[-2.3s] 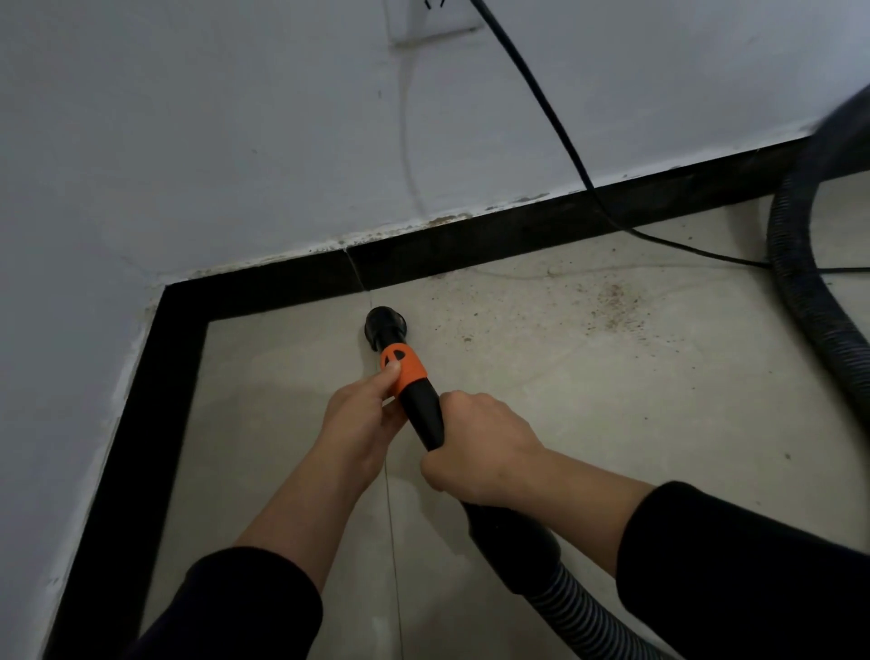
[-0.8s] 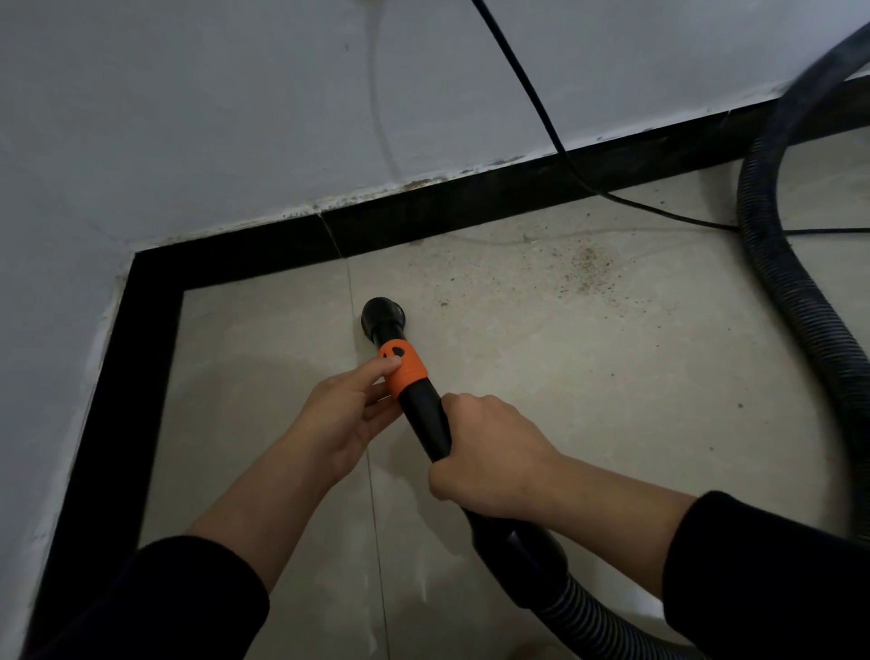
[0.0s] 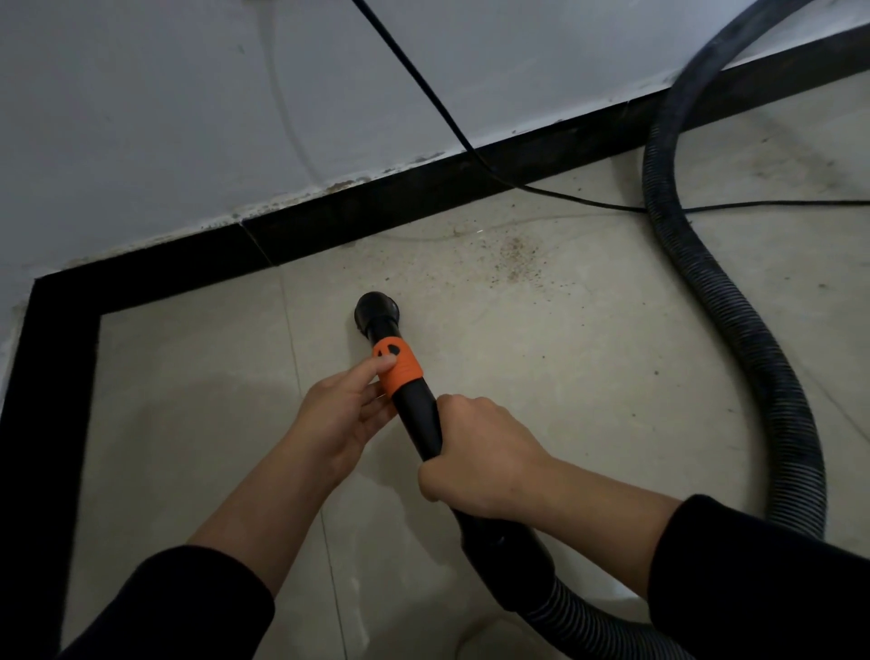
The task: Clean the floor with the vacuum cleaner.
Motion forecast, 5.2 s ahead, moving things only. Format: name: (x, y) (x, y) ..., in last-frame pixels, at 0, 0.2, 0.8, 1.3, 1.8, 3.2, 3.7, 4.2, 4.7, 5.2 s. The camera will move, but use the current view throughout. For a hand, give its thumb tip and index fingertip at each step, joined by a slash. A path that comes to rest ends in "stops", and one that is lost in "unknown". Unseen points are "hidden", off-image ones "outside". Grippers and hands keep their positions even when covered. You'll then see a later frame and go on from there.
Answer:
black vacuum hose with orange-collared wand: (415, 403) (425, 402) (476, 418) (536, 442) (584, 477) (716, 499) (614, 510) (579, 488) (611, 441) (686, 434)
left hand: (393, 359)/(393, 362) (402, 358)/(401, 363) (450, 373)/(441, 380) (503, 393)/(490, 397) (550, 428)/(520, 422) (670, 430)/(633, 422) (566, 445)/(546, 438) (539, 423)/(512, 416) (586, 383)/(570, 397) (668, 380)/(631, 373)
right hand: (423, 468)/(434, 437) (433, 467)/(445, 435) (496, 497)/(501, 443) (558, 529)/(559, 474) (637, 580)/(607, 508) (773, 611)/(729, 525) (672, 619)/(633, 535) (617, 589)/(588, 513) (624, 529)/(634, 481) (698, 520)/(710, 480)

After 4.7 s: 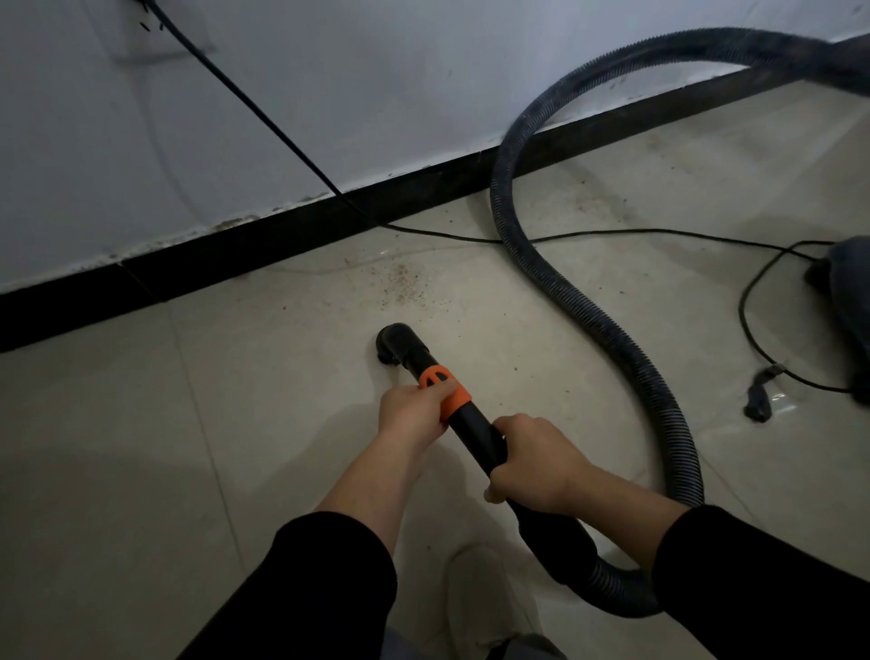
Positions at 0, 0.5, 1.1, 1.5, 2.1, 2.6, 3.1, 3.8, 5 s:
black vacuum hose with orange-collared wand: (472, 426) (522, 413) (497, 383) (482, 371) (442, 369) (404, 377) (354, 378) (291, 385) (256, 352)
left hand: (453, 384)/(441, 397) (508, 375)/(486, 373) (493, 351)/(464, 343) (476, 339)/(449, 334) (434, 338)/(408, 336) (394, 347)/(377, 344) (339, 348)/(324, 345) (273, 358)/(267, 355) (238, 332)/(242, 325)
right hand: (483, 489)/(489, 453) (531, 472)/(538, 443) (493, 439)/(504, 412) (479, 424)/(488, 397) (440, 425)/(449, 397) (407, 432)/(414, 404) (359, 435)/(367, 406) (308, 435)/(316, 410) (274, 391)/(277, 372)

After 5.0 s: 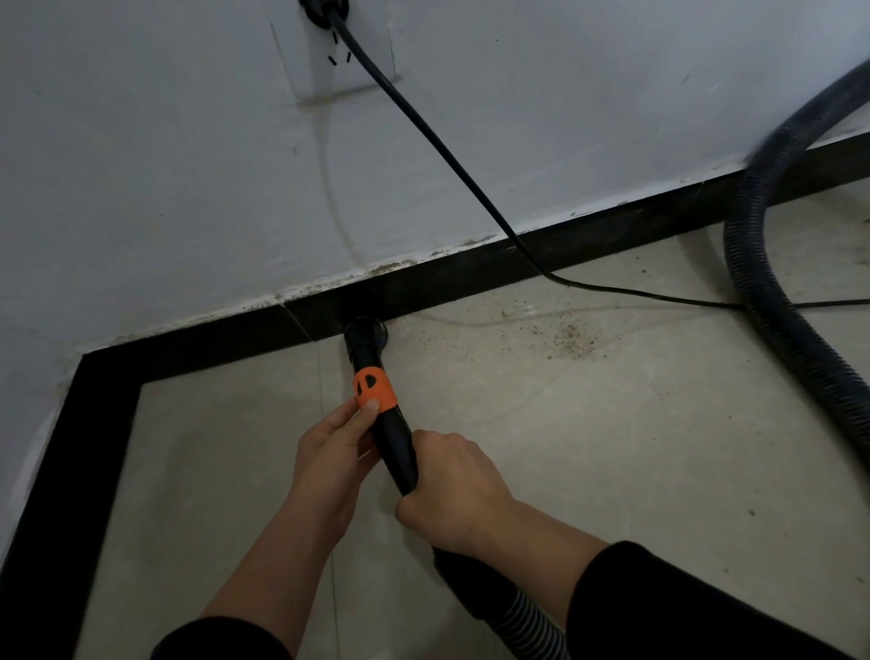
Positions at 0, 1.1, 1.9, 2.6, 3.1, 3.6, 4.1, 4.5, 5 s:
black vacuum hose with orange-collared wand: (391, 433) (443, 430) (501, 468) (469, 412) (493, 402) (516, 421) (534, 454) (577, 472) (616, 472)
left hand: (376, 404)/(381, 392) (430, 397)/(432, 387) (485, 431)/(489, 419) (454, 379)/(457, 368) (479, 368)/(481, 361) (500, 385)/(499, 379) (516, 419)/(516, 408) (559, 433)/(560, 422) (598, 429)/(597, 418)
right hand: (406, 493)/(412, 467) (455, 492)/(466, 471) (515, 544)/(527, 522) (478, 468)/(488, 449) (504, 457)/(516, 440) (523, 479)/(537, 464) (548, 523)/(567, 507) (594, 547)/(608, 527) (631, 545)/(648, 527)

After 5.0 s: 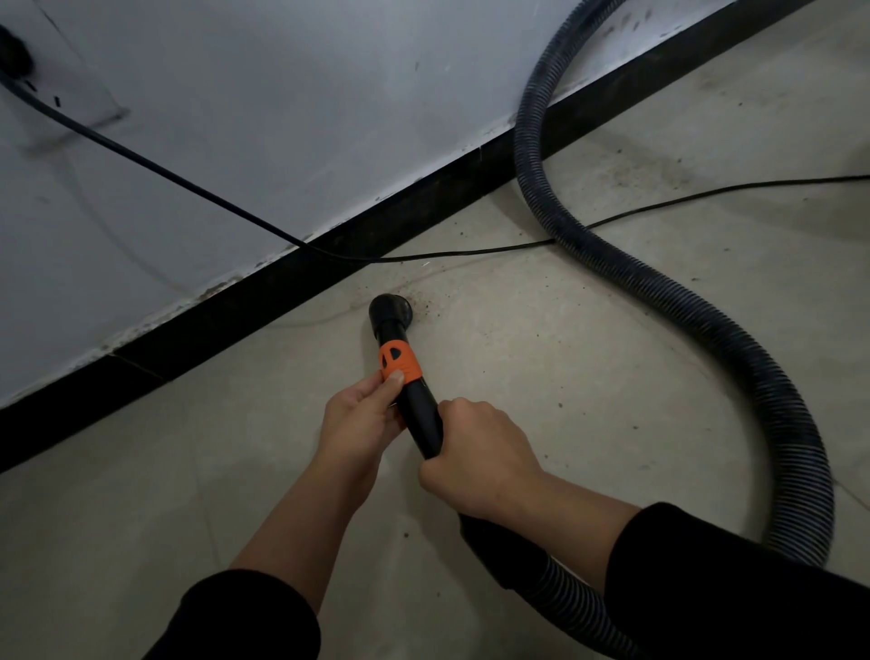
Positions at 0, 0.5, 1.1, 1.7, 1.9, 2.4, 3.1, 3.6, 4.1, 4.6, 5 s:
black vacuum hose with orange-collared wand: (417, 406) (461, 400) (473, 380) (416, 376) (395, 377) (363, 370) (364, 349) (400, 325) (428, 334) (433, 347) (464, 362)
left hand: (399, 376)/(408, 367) (443, 368)/(452, 360) (458, 348)/(467, 340) (402, 349)/(408, 340) (380, 350)/(388, 345) (349, 346)/(357, 339) (351, 324)/(359, 320) (388, 301)/(396, 297) (416, 306)/(424, 302) (420, 322)/(429, 314) (451, 331)/(461, 325)
right hand: (431, 458)/(439, 439) (473, 457)/(486, 440) (486, 433)/(499, 416) (428, 423)/(436, 405) (407, 423)/(413, 404) (376, 415)/(380, 398) (371, 393)/(378, 374) (403, 367)/(410, 351) (430, 378)/(438, 361) (439, 395)/(448, 378) (475, 415)/(486, 399)

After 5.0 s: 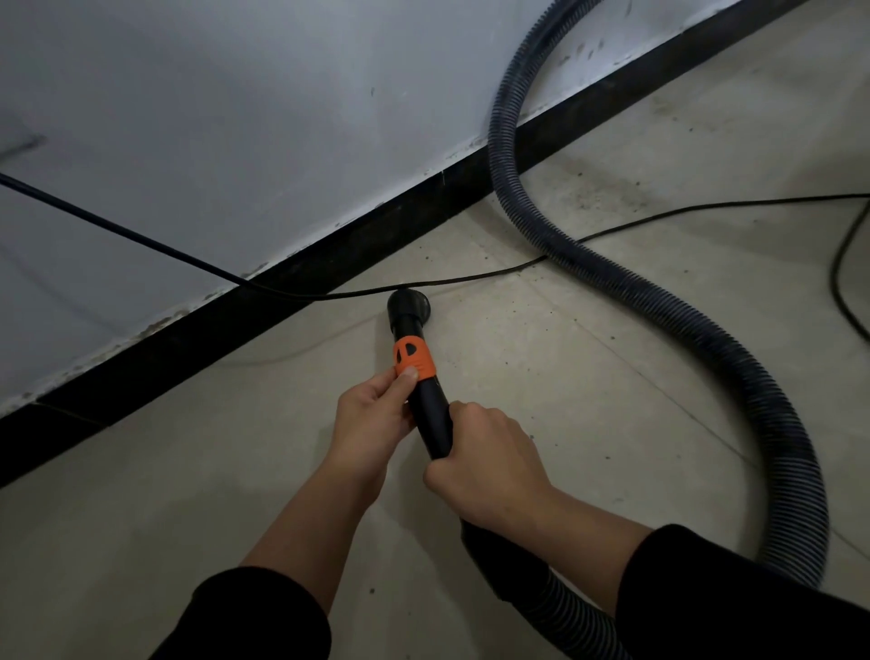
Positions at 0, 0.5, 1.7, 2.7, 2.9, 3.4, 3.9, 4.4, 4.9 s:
black vacuum hose with orange-collared wand: (428, 403) (459, 454) (609, 563) outside outside outside outside outside outside
left hand: (414, 369)/(425, 363) (442, 412)/(455, 407) (571, 514)/(574, 508) (782, 655)/(740, 633) outside/(723, 658) outside outside outside outside
right hand: (442, 461)/(452, 445) (467, 519)/(479, 501) outside/(642, 607) outside outside outside outside outside outside

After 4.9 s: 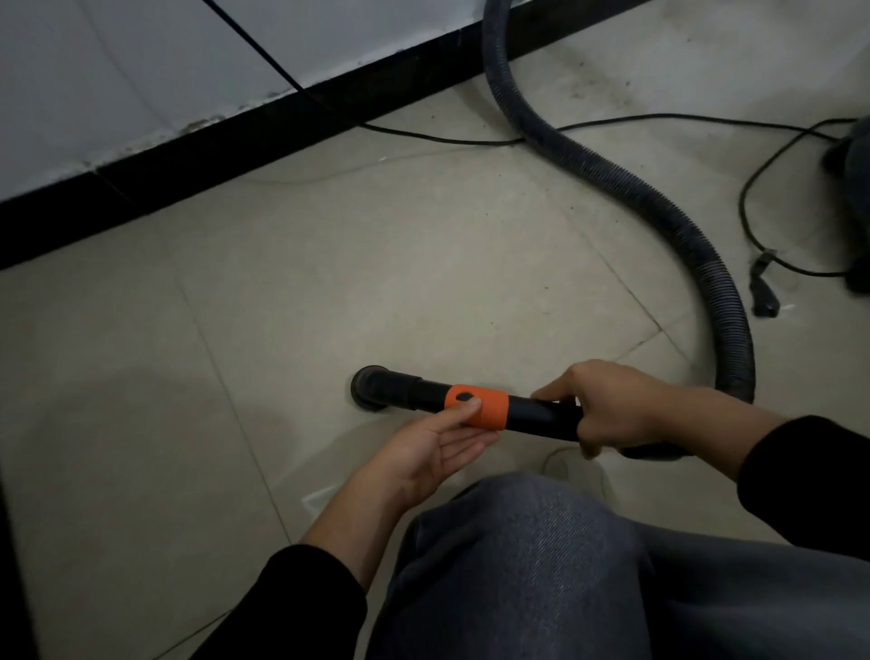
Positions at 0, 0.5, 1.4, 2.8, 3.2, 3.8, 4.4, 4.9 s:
black vacuum hose with orange-collared wand: (530, 416) (443, 414) (342, 400) outside hidden outside outside outside
grey canister vacuum cleaner: (855, 191) (855, 191) (855, 191) (855, 191) (855, 191) (855, 191) outside outside
left hand: (482, 403)/(490, 415) (397, 402)/(410, 409) (307, 368)/(325, 373) outside unknown
right hand: (583, 449)/(526, 411) (493, 449)/(452, 422) (377, 445)/(366, 411) (823, 202)/(852, 213) unknown

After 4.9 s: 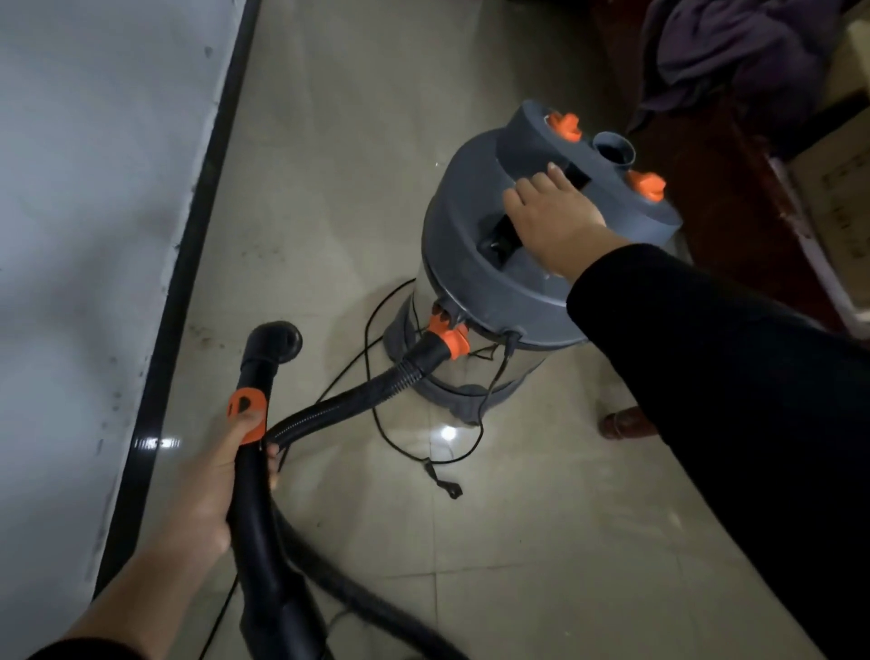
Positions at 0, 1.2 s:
black vacuum hose with orange-collared wand: (253, 504) outside
grey canister vacuum cleaner: (517, 265) outside
left hand: (270, 408)/(276, 424) outside
right hand: (538, 223)/(515, 182) outside

